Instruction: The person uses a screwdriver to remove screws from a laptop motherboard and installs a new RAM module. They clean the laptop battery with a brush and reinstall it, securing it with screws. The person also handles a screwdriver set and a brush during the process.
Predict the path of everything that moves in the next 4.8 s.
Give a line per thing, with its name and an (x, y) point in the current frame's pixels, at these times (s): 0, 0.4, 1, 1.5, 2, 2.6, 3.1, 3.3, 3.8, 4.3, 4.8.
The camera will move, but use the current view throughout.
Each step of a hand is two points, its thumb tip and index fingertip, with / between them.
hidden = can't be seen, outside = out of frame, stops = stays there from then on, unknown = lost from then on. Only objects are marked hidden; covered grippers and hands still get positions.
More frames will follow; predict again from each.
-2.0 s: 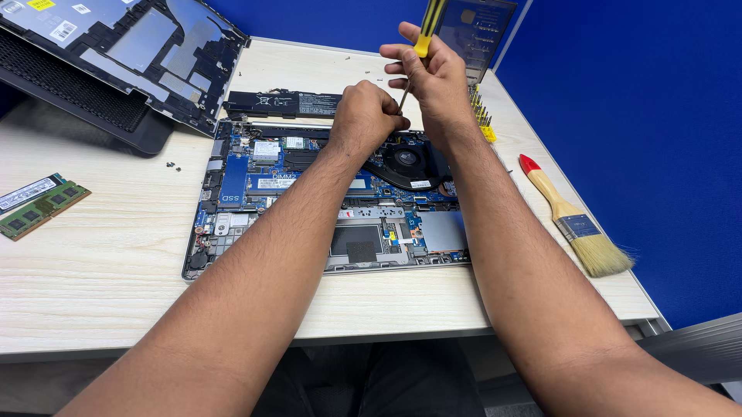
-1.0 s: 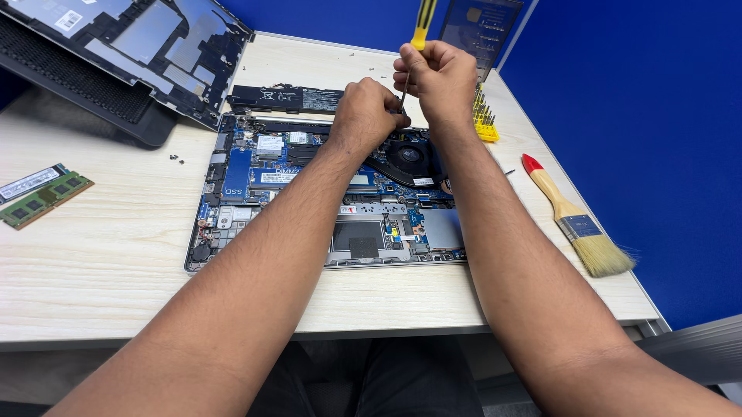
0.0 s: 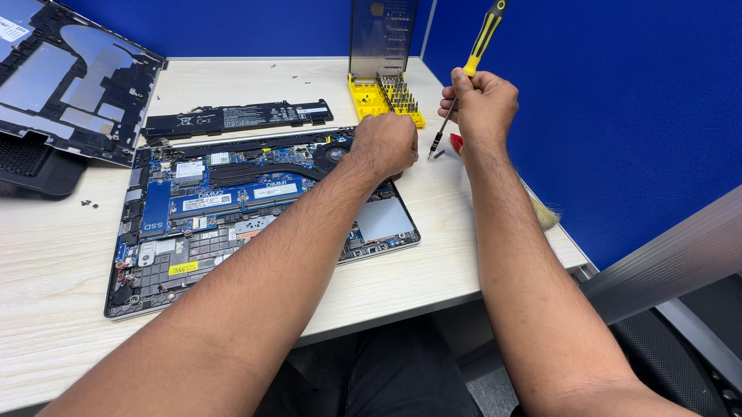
yellow and black screwdriver: (468, 72) (475, 71) (455, 55) (363, 55) (345, 48) (344, 37) (273, 33) (264, 39) (274, 36) (256, 26) (210, 30)
tiny screw: hidden hidden hidden (255, 83) (243, 87) (246, 85) (263, 134) (266, 135) (269, 136) (244, 131) (208, 142)
left hand: (410, 162)/(405, 157) (402, 154)/(402, 147) (334, 83)/(338, 89) (250, 81)/(259, 84) (237, 87)/(252, 89) (232, 91)/(247, 94) (263, 119)/(259, 115) (266, 125)/(263, 123) (261, 123)/(259, 125) (197, 110)/(198, 111) (196, 126)/(200, 121)
right hand: (460, 74)/(452, 83) (465, 73)/(458, 81) (449, 47)/(434, 62) (356, 43)/(345, 52) (334, 35)/(327, 48) (330, 21)/(330, 38) (254, 37)/(266, 45) (246, 46)/(260, 53) (256, 41)/(270, 50) (238, 26)/(251, 43) (189, 36)/(206, 46)

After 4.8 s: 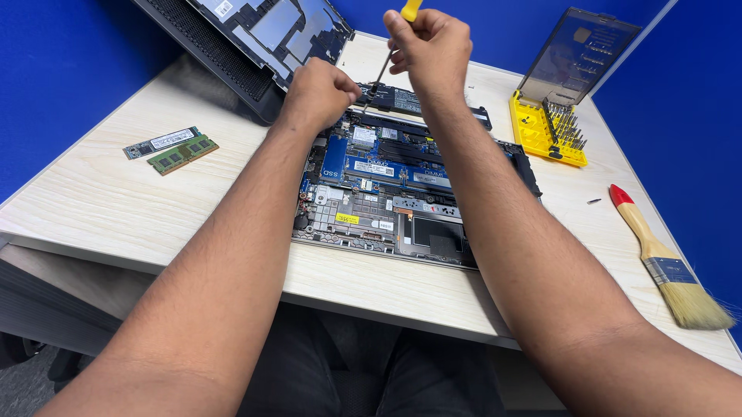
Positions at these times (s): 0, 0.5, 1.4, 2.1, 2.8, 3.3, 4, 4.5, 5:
yellow and black screwdriver: (408, 14) (424, 13) (414, 21) (420, 25) (417, 27) (415, 23) (397, 24) (392, 26) (392, 31)
left hand: (353, 96)/(357, 93) (341, 119)/(354, 115) (330, 120)/(349, 115) (334, 118)/(356, 113) (345, 117)/(349, 110) (337, 122)/(348, 115) stops
right hand: (390, 16)/(396, 28) (407, 13)/(411, 27) (399, 21)/(403, 37) (405, 24)/(407, 43) (403, 27)/(405, 47) (398, 24)/(403, 40) (383, 28)/(386, 38) (381, 32)/(380, 40) (379, 36)/(378, 43)

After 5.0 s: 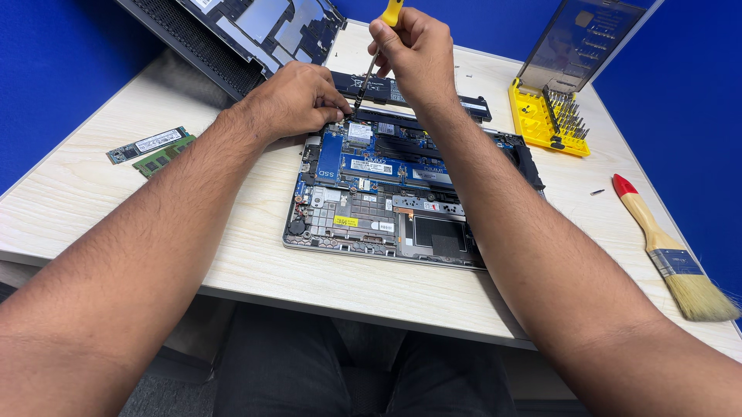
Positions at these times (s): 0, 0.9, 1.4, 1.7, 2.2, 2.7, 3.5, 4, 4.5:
yellow and black screwdriver: (390, 19) (364, 7) (371, 11) (367, 7) (366, 16) (370, 11) (361, 14) (358, 15) (477, 5)
left hand: (340, 118)/(345, 111) (372, 76)/(358, 64) (363, 68)/(369, 66) (365, 80)/(365, 66) (358, 78)/(371, 71) (359, 84)/(365, 76) (363, 85)/(364, 74) (362, 86)/(365, 75) (376, 78)/(370, 63)
right hand: (376, 24)/(376, 33) (338, 11)/(373, 37) outside outside (360, 2)/outside unknown

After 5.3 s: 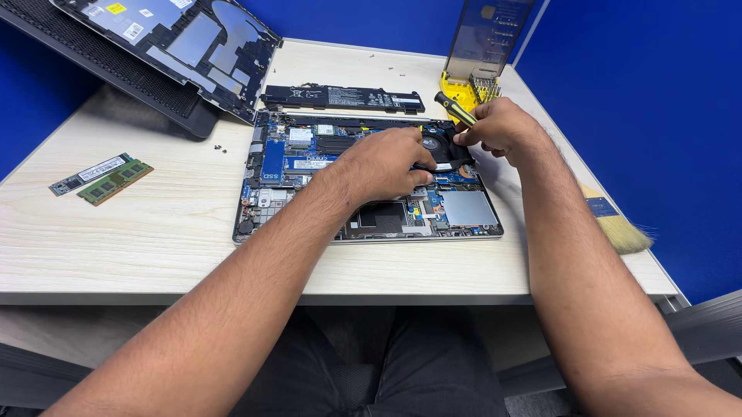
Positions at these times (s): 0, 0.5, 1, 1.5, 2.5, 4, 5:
yellow and black screwdriver: (474, 123) (467, 130) (471, 118) (471, 123) (478, 119) (411, 155) (384, 154)
green RAM module: (116, 182) (116, 182) (116, 182) (116, 182) (116, 182) (116, 182) (95, 184)
left hand: (432, 182)/(430, 171) (435, 186)/(427, 177) (437, 183)/(424, 179) (437, 185)/(425, 179) (412, 154)/(415, 153) (258, 155)/(248, 154) (95, 202)/(73, 193)
right hand: (456, 145)/(462, 136) (451, 150)/(457, 143) (457, 149)/(462, 143) (449, 153)/(468, 149) (452, 130)/(473, 137) (409, 148)/(419, 138) (409, 139)/(412, 125)

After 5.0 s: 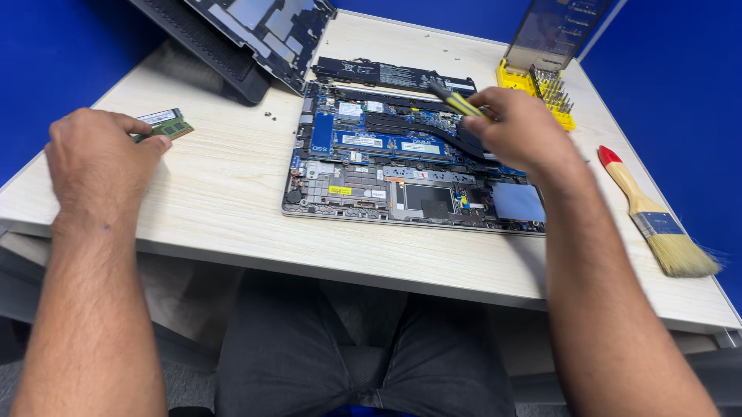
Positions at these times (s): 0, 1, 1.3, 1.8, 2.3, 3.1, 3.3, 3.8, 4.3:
yellow and black screwdriver: (481, 116) (306, 79) (450, 94) (589, 146) (586, 178) stops
green RAM module: (166, 131) (214, 108) (333, 108) (411, 119) (419, 106) (432, 129) (435, 141) (428, 149) (428, 151)
left hand: (165, 148)/(147, 137) (205, 107)/(202, 101) (321, 103)/(321, 99) (401, 111)/(402, 108) (410, 98)/(412, 95) (422, 119)/(425, 112) (420, 134)/(423, 125) (413, 139)/(414, 133) (414, 170)/(412, 139)
right hand: (469, 122)/(473, 110) (315, 82)/(319, 83) (448, 100)/(450, 102) (586, 159)/(598, 159) (512, 128)/(512, 120) (456, 122)/(453, 118) (459, 135)/(457, 132) (451, 143)/(448, 136) (449, 172)/(446, 144)

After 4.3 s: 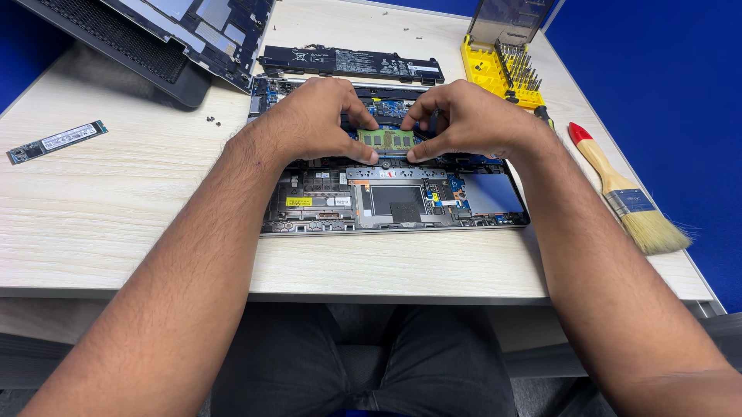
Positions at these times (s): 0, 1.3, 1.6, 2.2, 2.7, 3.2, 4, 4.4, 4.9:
M.2 SSD stick with white label: (57, 142) (57, 142) (57, 142) (69, 132) (114, 100) (272, 92) (277, 90) (275, 118) (282, 101)
left hand: (374, 162)/(370, 128) (354, 145)/(341, 116) (185, 121)/(172, 106) (88, 132)/(68, 119) (152, 92)/(148, 81) (290, 85)/(291, 58) (277, 52)/(278, 48) (269, 64)/(268, 65) (285, 74)/(282, 76)
right hand: (412, 161)/(407, 131) (383, 144)/(380, 121) (333, 133)/(332, 115) (256, 113)/(265, 103) (279, 76)/(283, 75) (300, 90)/(303, 78) (292, 77)/(288, 50) (289, 102)/(286, 77) (301, 89)/(310, 67)

